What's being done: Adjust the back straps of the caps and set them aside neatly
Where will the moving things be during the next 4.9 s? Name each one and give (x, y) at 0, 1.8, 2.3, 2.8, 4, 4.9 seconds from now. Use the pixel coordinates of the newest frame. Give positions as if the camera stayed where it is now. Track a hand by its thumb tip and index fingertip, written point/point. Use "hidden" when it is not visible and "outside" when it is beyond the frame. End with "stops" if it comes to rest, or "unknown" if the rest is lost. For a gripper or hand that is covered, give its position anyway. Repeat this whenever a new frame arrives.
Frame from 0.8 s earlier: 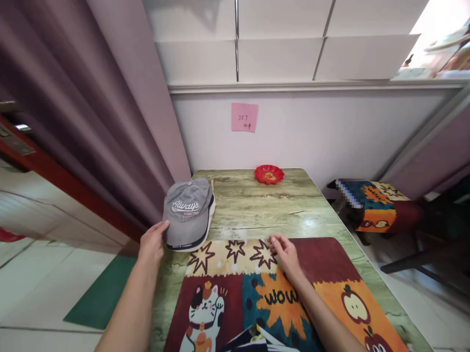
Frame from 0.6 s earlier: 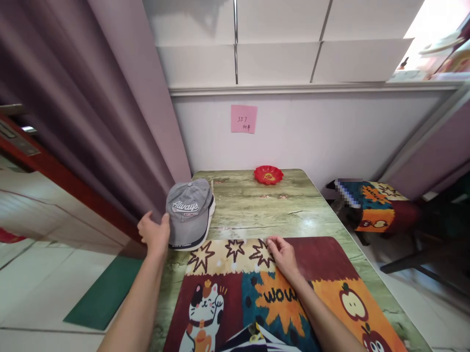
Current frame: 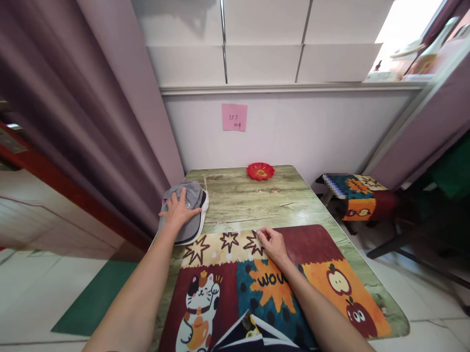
gray "Always" baseball cap: (182, 209) (182, 209) (182, 209) (182, 209) (182, 212) (239, 195)
left hand: (201, 207)/(185, 189) (235, 197)/(248, 221) (236, 197)/(248, 221) unknown

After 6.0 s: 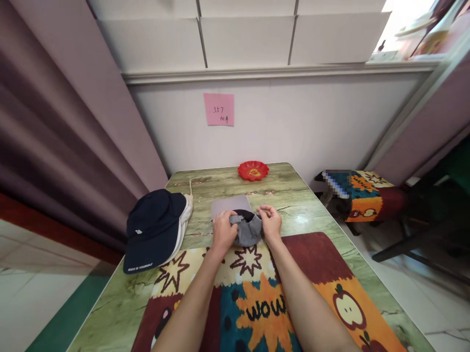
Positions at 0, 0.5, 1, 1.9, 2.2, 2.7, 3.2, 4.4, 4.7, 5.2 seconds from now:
gray "Always" baseball cap: (241, 222) (232, 221) (232, 223) (239, 236) (233, 236) (243, 236) (240, 219) (241, 243) stops
left hand: (233, 224)/(236, 217) (209, 183)/(209, 195) (196, 219)/(218, 214) (200, 215)/(221, 203) (198, 215)/(211, 207) (192, 206)/(213, 203) (221, 216)/(220, 210) (231, 227)/(232, 225) (235, 228)/(231, 227) (234, 228)/(234, 221)
right hand: (260, 209)/(262, 206) (267, 206)/(253, 216) (262, 205)/(247, 204) unknown

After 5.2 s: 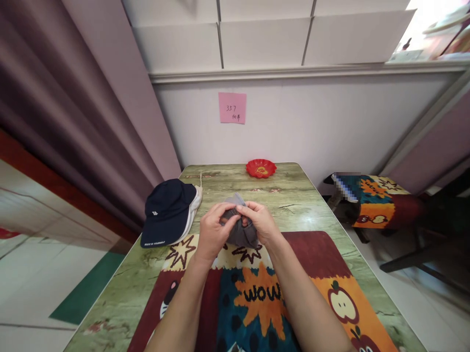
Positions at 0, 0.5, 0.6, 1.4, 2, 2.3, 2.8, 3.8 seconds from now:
left hand: (237, 215)/(237, 208) (232, 215)/(229, 208) (233, 216)/(230, 208) (223, 212)/(220, 207) (233, 216)/(229, 208) (234, 218)/(230, 210) (233, 217)/(230, 209) (235, 220)/(233, 211)
right hand: (237, 208)/(239, 212) (247, 203)/(246, 206) (246, 204)/(244, 207) (243, 232)/(249, 233) (241, 206)/(241, 211) (239, 211)/(238, 214) (238, 207)/(241, 215) (237, 215)/(240, 220)

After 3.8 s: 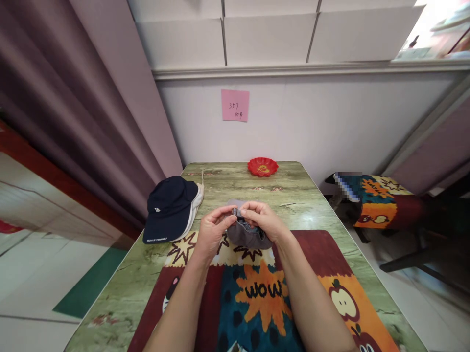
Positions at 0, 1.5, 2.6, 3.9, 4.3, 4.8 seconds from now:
left hand: (237, 217)/(236, 208) (243, 217)/(239, 210) (239, 218)/(238, 211) (242, 220)/(244, 214) (244, 223)/(248, 216) (243, 223)/(237, 214)
right hand: (240, 212)/(242, 217) (244, 209)/(243, 211) (242, 208)/(244, 210) (248, 214)/(249, 216) (252, 218)/(250, 220) (241, 217)/(245, 215)

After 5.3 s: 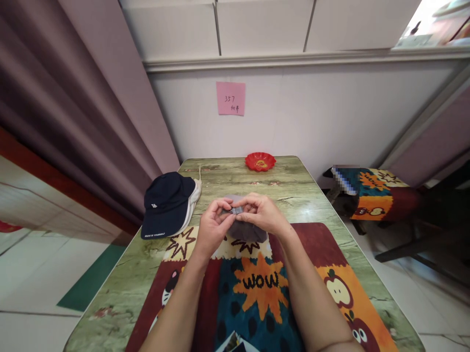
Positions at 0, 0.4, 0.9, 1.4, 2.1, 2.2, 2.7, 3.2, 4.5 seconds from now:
left hand: (237, 216)/(229, 211) (228, 207)/(226, 213) (230, 209)/(227, 215) (232, 209)/(235, 212) (233, 211)/(233, 212) (233, 210)/(233, 211) (231, 213)/(231, 218) (233, 212)/(230, 215) (226, 208)/(227, 212)
right hand: (236, 217)/(232, 207) (238, 212)/(233, 205) (242, 213)/(237, 207) (239, 216)/(231, 206) (244, 211)/(243, 214) (245, 209)/(246, 213) (243, 210)/(247, 217) (238, 215)/(239, 213) (244, 214)/(242, 207)

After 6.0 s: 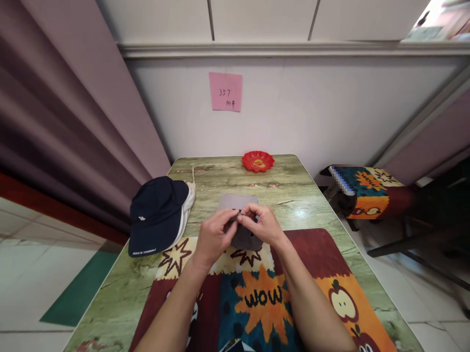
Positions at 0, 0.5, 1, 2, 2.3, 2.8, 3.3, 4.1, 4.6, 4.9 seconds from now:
gray "Always" baseball cap: (242, 224) (238, 224) (235, 223) (232, 225) (231, 229) (232, 228) (231, 226) (217, 255) (219, 295) (210, 308)
left hand: (235, 221)/(240, 214) (231, 223)/(232, 212) (226, 222)/(220, 221) (222, 223)/(217, 228) (218, 218)/(214, 217) (226, 225)/(221, 229) (218, 230)/(219, 221) (167, 222)/(192, 205) unknown
right hand: (239, 218)/(243, 221) (234, 220)/(238, 223) (225, 229)/(223, 217) (222, 230)/(222, 222) (240, 233)/(242, 231) (237, 223)/(239, 229) (243, 236)/(244, 228) (251, 218)/(241, 206) (264, 210)/(249, 219) (242, 249)/(234, 250)

